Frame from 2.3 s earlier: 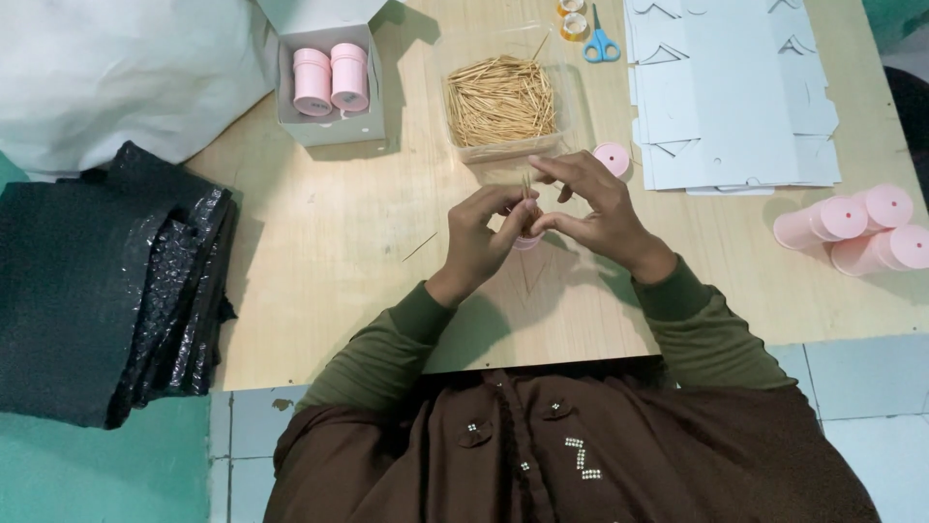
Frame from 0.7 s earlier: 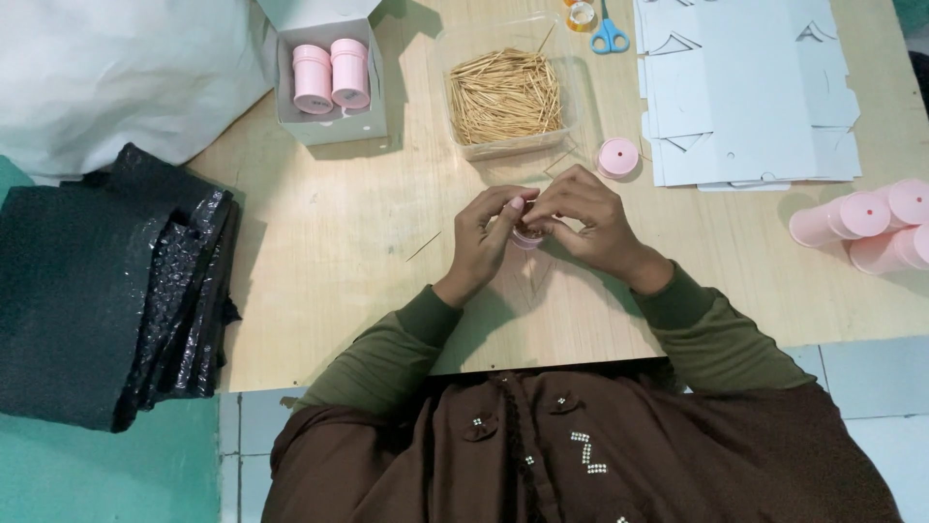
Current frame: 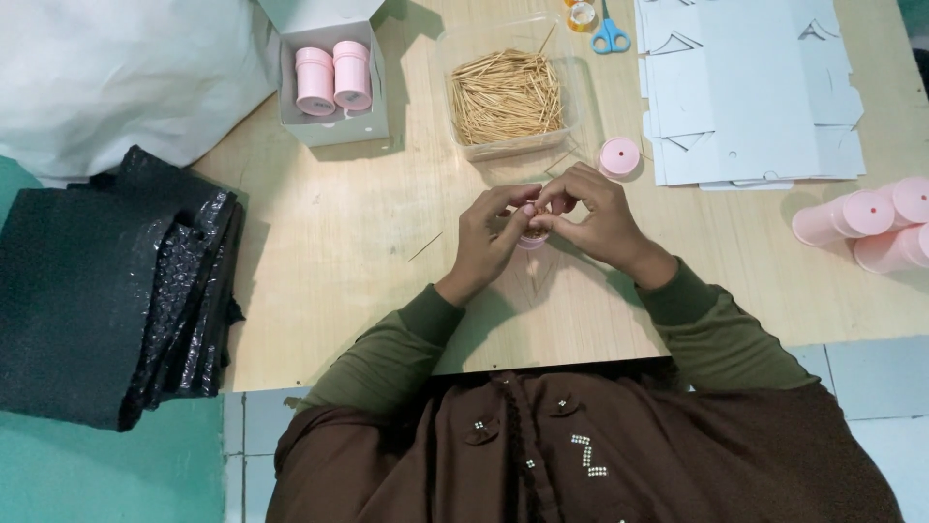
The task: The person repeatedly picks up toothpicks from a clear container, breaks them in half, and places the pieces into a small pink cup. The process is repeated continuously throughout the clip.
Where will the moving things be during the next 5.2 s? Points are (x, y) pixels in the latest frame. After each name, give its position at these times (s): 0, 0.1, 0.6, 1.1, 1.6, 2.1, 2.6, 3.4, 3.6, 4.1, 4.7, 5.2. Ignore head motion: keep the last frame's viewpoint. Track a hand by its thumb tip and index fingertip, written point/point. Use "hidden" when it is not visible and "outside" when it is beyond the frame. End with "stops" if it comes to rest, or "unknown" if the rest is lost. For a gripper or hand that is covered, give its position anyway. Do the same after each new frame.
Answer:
small bunch of toothpicks: hidden hidden hidden hidden (516, 95) (515, 91) (517, 82) (510, 92) (514, 87) (511, 84) (530, 179) (533, 221)
left hand: (532, 205)/(538, 187) (532, 203)/(537, 185) (477, 111)/(500, 98) (493, 107)/(495, 120) (496, 81)/(480, 39) (524, 103)/(516, 98) (515, 99)/(503, 91) (524, 105)/(491, 45) (519, 95)/(498, 42) (513, 91)/(492, 40) (535, 192)/(524, 132) (523, 224)/(515, 175)
right hand: (528, 217)/(536, 205) (532, 214)/(542, 198) (532, 112)/(525, 109) (528, 116)/(525, 124) (518, 92)/(520, 93) (516, 73)/(512, 73) (525, 71)/(529, 83) (511, 79)/(507, 77) (518, 72)/(513, 69) (511, 74)/(509, 54) (531, 177)/(533, 160) (538, 215)/(532, 209)

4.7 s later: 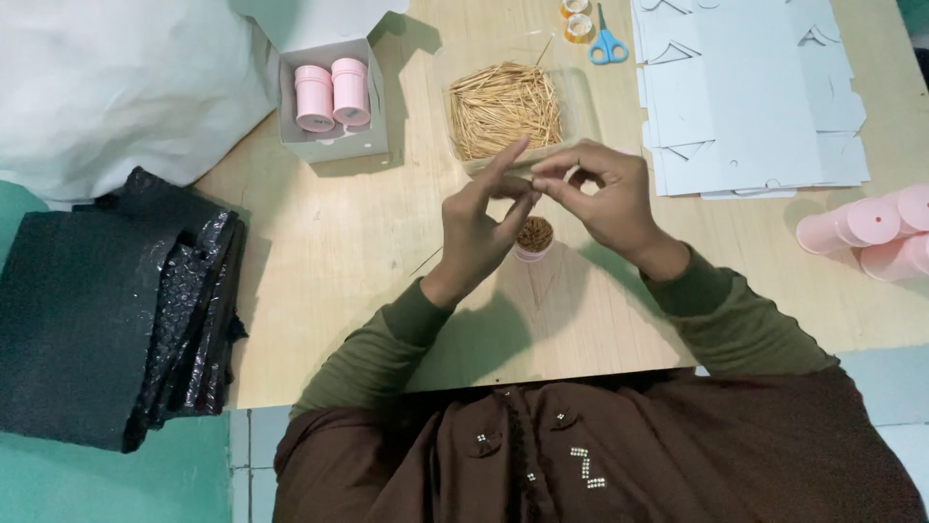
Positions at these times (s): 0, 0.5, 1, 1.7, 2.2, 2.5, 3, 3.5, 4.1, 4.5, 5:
small bunch of toothpicks: (531, 183) (535, 225) hidden hidden hidden hidden hidden hidden hidden hidden hidden
small bunch of toothpicks: hidden hidden hidden hidden (512, 112) (506, 105) (517, 96) (516, 89) (532, 163) (538, 213) (534, 218)
left hand: (537, 196)/(524, 137) (525, 227)/(516, 178) (541, 249)/(526, 196) (484, 107)/(489, 119) (498, 107)/(498, 112) (495, 106)/(504, 89) (526, 107)/(519, 102) (522, 102)/(519, 103) (538, 174)/(533, 164) (539, 218)/(539, 206) (528, 208)/(541, 182)
right hand: (532, 181)/(534, 163) (541, 218)/(534, 212) (534, 241)/(520, 210) (523, 104)/(518, 119) (517, 110)/(519, 109) (514, 95)/(513, 95) (516, 82)/(515, 79) (523, 73)/(518, 49) (531, 152)/(525, 146) (537, 208)/(538, 198) (534, 214)/(535, 206)

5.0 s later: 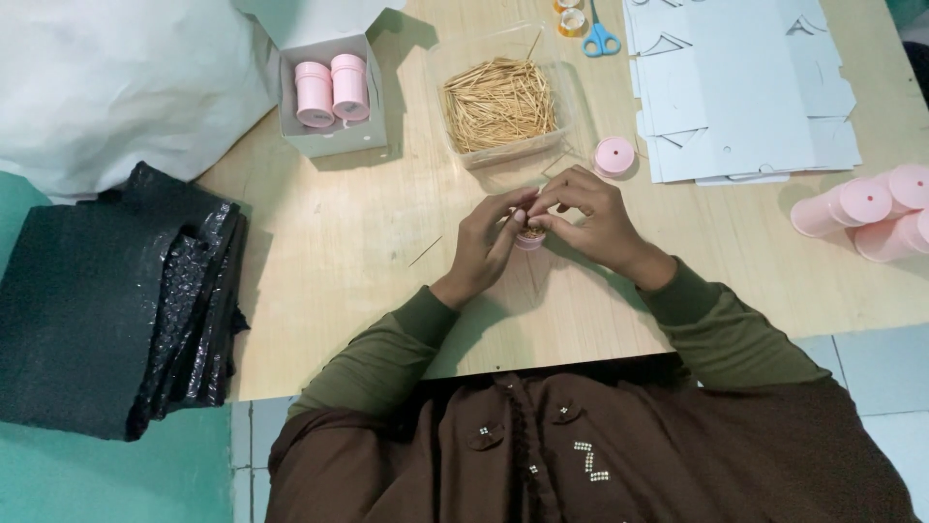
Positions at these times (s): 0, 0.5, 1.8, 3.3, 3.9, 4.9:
small bunch of toothpicks: hidden hidden hidden (500, 84) (497, 88) (509, 68)
left hand: (522, 212)/(535, 186) (516, 197)/(532, 172) (474, 122)/(491, 108) (508, 72)/(497, 28) (468, 44)/(448, 19) (518, 68)/(490, 16)
right hand: (528, 217)/(529, 210) (541, 167)/(541, 167) (515, 112)/(518, 118) (497, 92)/(498, 100) (499, 94)/(492, 73) (510, 41)/(511, 14)

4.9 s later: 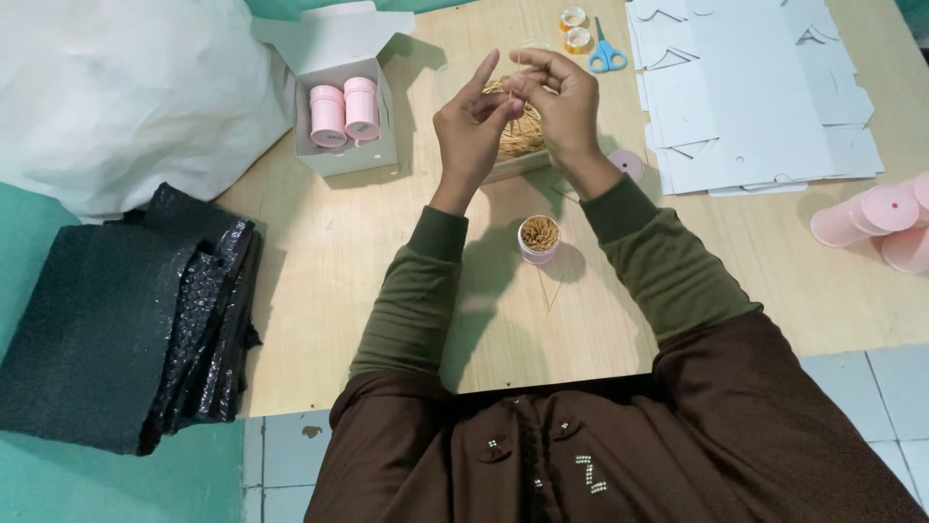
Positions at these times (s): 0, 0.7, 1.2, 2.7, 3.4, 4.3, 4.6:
small bunch of toothpicks: (512, 102) (532, 155) (539, 226) hidden hidden hidden hidden
left hand: (521, 101)/(493, 54) (543, 163)/(512, 100) (547, 230)/(526, 178) (505, 187)/(494, 146) (491, 131)/(496, 149) (493, 89)/(489, 61) (520, 97)/(509, 76)
right hand: (512, 78)/(513, 52) (530, 140)/(527, 129) (539, 218)/(539, 211) (543, 209)/(547, 208) (518, 134)/(516, 141) (508, 100)/(511, 102) (509, 93)/(505, 91)

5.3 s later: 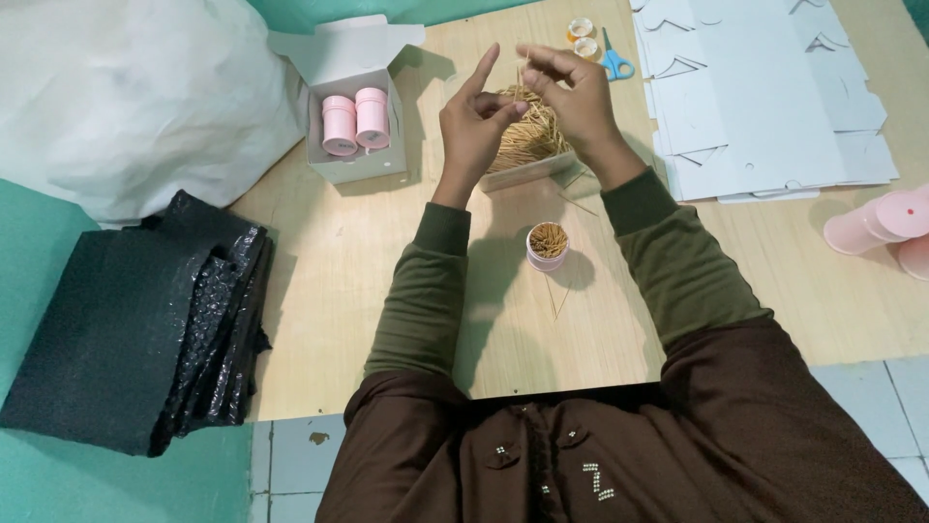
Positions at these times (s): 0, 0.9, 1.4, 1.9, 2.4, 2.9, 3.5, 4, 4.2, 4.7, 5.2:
small bunch of toothpicks: (518, 90) (521, 95) (524, 94) (525, 94) (532, 125) (559, 203) (556, 234) (547, 243) hidden hidden hidden
left hand: (528, 105)/(494, 45) (521, 100)/(502, 44) (521, 98)/(502, 45) (521, 94)/(512, 49) (533, 124)/(535, 83) (571, 223)/(567, 162) (559, 237)/(538, 179) (529, 229)/(525, 180) (526, 234)/(523, 186) (558, 259)/(535, 202) (513, 167)/(515, 130)
right hand: (522, 73)/(520, 44) (522, 83)/(518, 62) (522, 81)/(525, 70) (524, 82)/(521, 68) (531, 116)/(527, 83) (558, 197)/(556, 179) (551, 219)/(551, 215) (541, 241)/(543, 239) (549, 234)/(550, 229) (553, 222)/(557, 207) (557, 152)/(558, 143)

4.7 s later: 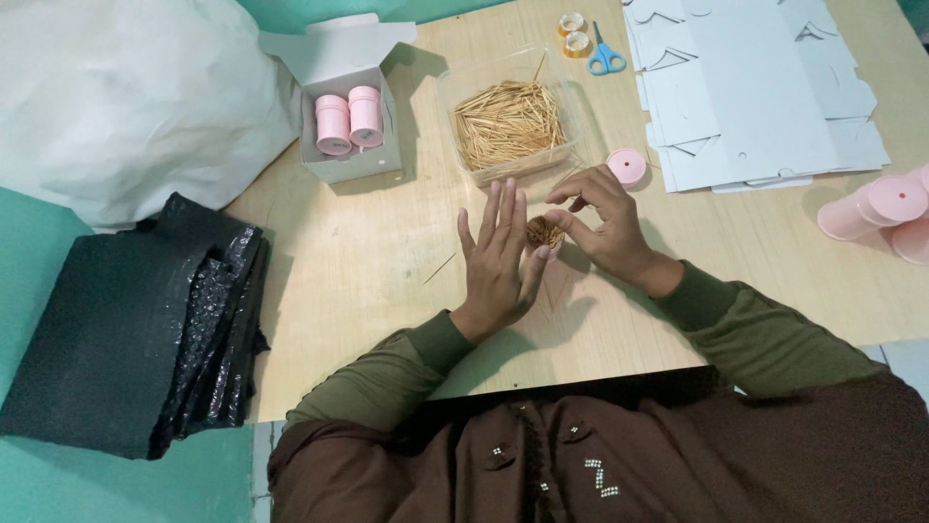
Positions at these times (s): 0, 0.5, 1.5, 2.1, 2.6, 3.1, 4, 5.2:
small bunch of toothpicks: hidden hidden (508, 99) (514, 88) (505, 88) (508, 84) (538, 212) hidden
left hand: (549, 249)/(525, 194) (503, 161)/(504, 124) (519, 116)/(511, 86) (520, 99)/(516, 92) (525, 98)/(514, 90) (515, 95)/(510, 83) (541, 219)/(526, 175) (532, 205)/(517, 155)
right hand: (543, 213)/(546, 198) (545, 144)/(546, 136) (510, 91)/(509, 86) (512, 80)/(511, 68) (506, 75)/(502, 64) (505, 76)/(507, 56) (536, 206)/(536, 192) (553, 181)/(546, 179)

